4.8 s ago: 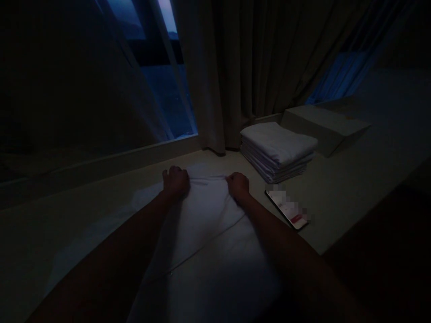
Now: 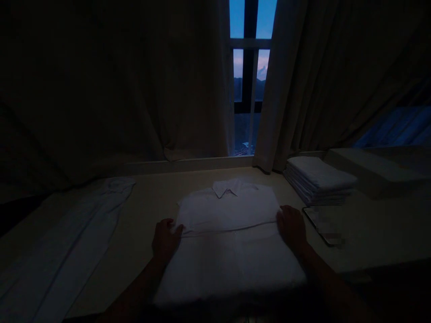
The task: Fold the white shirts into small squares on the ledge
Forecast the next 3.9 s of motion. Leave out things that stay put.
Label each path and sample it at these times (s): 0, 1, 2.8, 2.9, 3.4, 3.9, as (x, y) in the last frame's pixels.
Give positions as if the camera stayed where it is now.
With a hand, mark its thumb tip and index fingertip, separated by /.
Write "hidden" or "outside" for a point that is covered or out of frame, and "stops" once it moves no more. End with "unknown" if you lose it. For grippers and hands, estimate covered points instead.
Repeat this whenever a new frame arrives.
white collared shirt: (229, 240) (236, 233) (233, 231) (235, 232) (233, 229) (229, 226)
left hand: (182, 222)/(175, 219) (210, 197)/(210, 191) (230, 177)/(227, 178) (236, 179)/(232, 182) (228, 180)/(226, 180) (213, 197)/(211, 195)
right hand: (280, 214)/(280, 208) (273, 216)/(271, 210) unknown

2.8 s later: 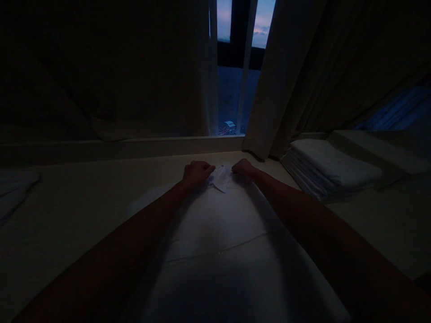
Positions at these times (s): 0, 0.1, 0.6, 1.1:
left hand: (213, 168)/(209, 170) (222, 171)/(216, 174) (210, 174)/(207, 174) (185, 206)/(184, 199)

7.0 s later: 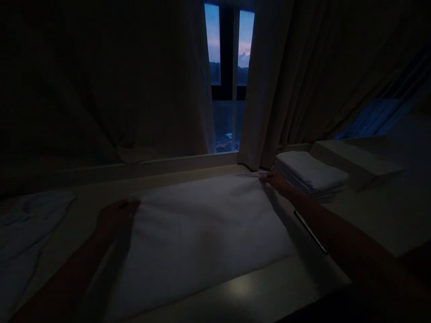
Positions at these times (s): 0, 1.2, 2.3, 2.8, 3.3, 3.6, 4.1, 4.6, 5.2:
white collared shirt: (202, 235) (210, 222) (219, 259) (221, 264) (220, 267) (227, 267) (220, 268) (215, 260) (219, 264)
left hand: (141, 199)/(132, 205) (146, 258)/(129, 260) unknown
right hand: (261, 179)/(264, 184) (277, 228)/(281, 218) (314, 266)/(307, 263) (318, 264)/(311, 264) (320, 290)/(313, 269) (326, 280)/(319, 274) (308, 269)/(308, 264) (299, 250)/(298, 252) (276, 295)/(269, 285)

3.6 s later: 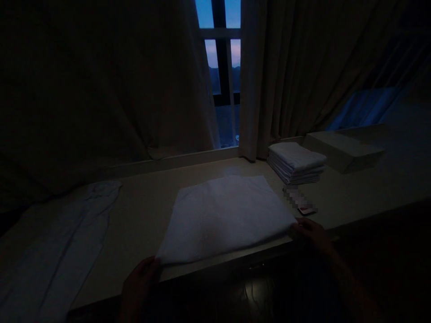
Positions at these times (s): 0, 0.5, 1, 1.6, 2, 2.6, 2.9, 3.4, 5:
white collared shirt: (226, 218) (222, 221) (218, 218) (220, 216) (220, 217) (217, 219) (223, 225) (229, 223) (226, 220)
left hand: (159, 260)/(158, 260) (161, 261)/(156, 260) (169, 251)/(164, 261) (200, 258)/(199, 247) (234, 262)/(232, 239) (230, 263)/(230, 242) (230, 275)/(234, 254) (239, 238)/(237, 219) (187, 196)/(178, 194)
right hand: (294, 225)/(293, 225) (285, 223)/(287, 222) (281, 212)/(281, 215) (258, 233)/(255, 230) (241, 252)/(236, 236) (263, 236)/(272, 218) (237, 235)/(239, 216) (241, 227)/(239, 213) (244, 220)/(246, 210)

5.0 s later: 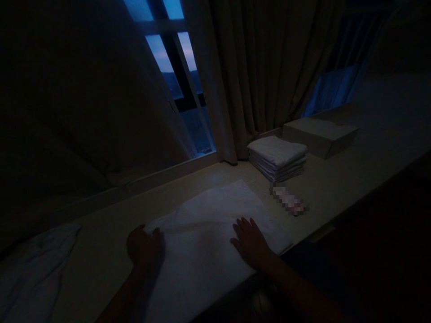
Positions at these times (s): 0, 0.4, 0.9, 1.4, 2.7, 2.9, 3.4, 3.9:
left hand: (160, 227)/(150, 226) (222, 278)/(218, 251) (222, 280)/(216, 251) (203, 212)/(197, 202) (201, 213)/(195, 202) (201, 212)/(195, 202) (165, 252)/(157, 238) (159, 254)/(150, 242)
right hand: (233, 240)/(233, 225) (209, 239)/(207, 223) (198, 208)/(204, 195) (203, 202)/(204, 192) (235, 206)/(238, 193) (242, 201)/(244, 189) (243, 203)/(245, 190) (241, 205)/(239, 192)

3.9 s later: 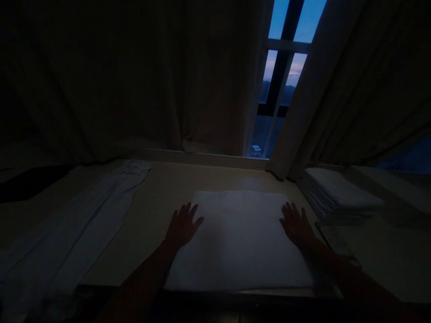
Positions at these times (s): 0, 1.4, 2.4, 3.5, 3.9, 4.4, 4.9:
left hand: (202, 219)/(197, 206) (182, 250)/(180, 255) (190, 234)/(187, 224) (209, 274)/(196, 245) (209, 275)/(196, 246) (209, 275)/(197, 246) (201, 261)/(197, 238)

